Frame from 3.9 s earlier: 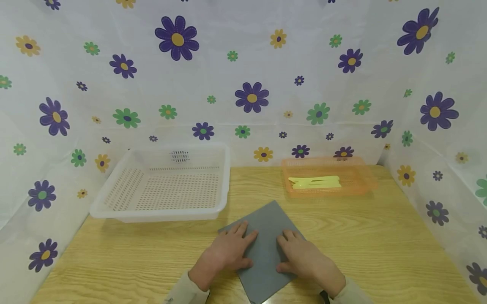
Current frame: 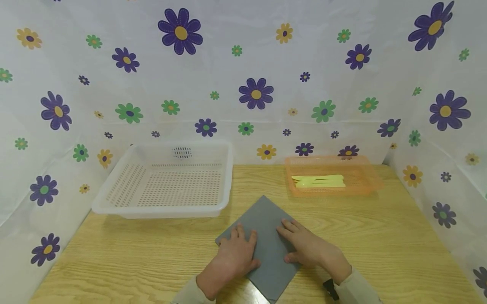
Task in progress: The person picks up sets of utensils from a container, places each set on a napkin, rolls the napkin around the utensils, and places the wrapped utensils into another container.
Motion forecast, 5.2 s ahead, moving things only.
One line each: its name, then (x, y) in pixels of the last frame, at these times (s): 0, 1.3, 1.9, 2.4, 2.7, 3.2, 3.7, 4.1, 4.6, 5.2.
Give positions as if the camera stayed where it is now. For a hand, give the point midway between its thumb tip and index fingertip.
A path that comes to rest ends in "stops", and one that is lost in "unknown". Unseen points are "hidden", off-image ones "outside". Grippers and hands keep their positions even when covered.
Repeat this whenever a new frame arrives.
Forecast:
left hand: (249, 240) (249, 241) (247, 239) (265, 213) (272, 197) (275, 183) (276, 181) (278, 181) stops
right hand: (272, 238) (274, 236) (278, 229) (289, 213) (300, 199) (316, 179) (315, 174) (309, 173) stops

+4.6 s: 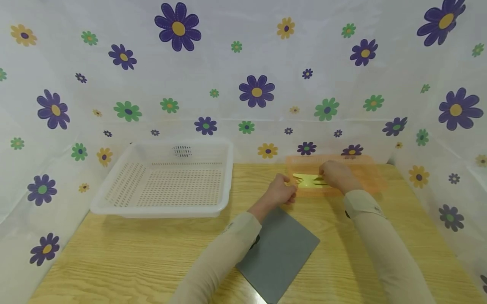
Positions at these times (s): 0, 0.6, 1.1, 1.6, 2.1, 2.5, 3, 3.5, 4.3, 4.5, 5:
yellow plastic knife: (318, 177) (318, 175) (317, 171) (314, 163) (307, 161) (294, 166) (283, 182) (267, 201) (254, 214) (253, 216) (254, 218)
left hand: (282, 182) (282, 182) (282, 182) (281, 181) (276, 180) (275, 181) (270, 187) (257, 197) (235, 221) (233, 224) (231, 226)
right hand: (310, 174) (308, 174) (308, 171) (303, 162) (295, 160) (284, 165) (271, 179) (257, 195) (246, 208) (245, 210) (247, 214)

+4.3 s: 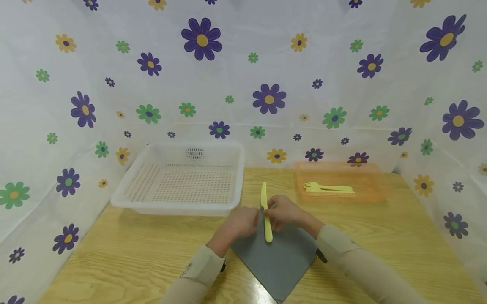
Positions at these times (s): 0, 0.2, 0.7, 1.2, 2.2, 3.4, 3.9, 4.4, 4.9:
yellow plastic knife: (266, 212) (264, 212) (263, 213) (263, 212) (269, 215) (272, 218) (284, 200) stops
left hand: (245, 220) (243, 223) (241, 225) (241, 224) (241, 224) (243, 225) (254, 212) (274, 198) (286, 184)
right hand: (256, 208) (254, 211) (256, 214) (258, 218) (260, 219) (261, 218) (268, 212) (288, 196) (309, 181)

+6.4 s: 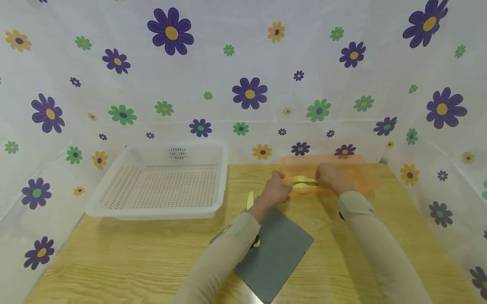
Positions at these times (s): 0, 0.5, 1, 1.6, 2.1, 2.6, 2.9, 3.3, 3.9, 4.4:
yellow plastic fork: hidden hidden hidden (312, 167) (303, 165) (292, 166) (283, 172) (272, 183) (263, 202) (257, 216)
left hand: (276, 179) (277, 179) (277, 179) (276, 179) (270, 180) (266, 182) (264, 186) (258, 194) (245, 203) (236, 210)

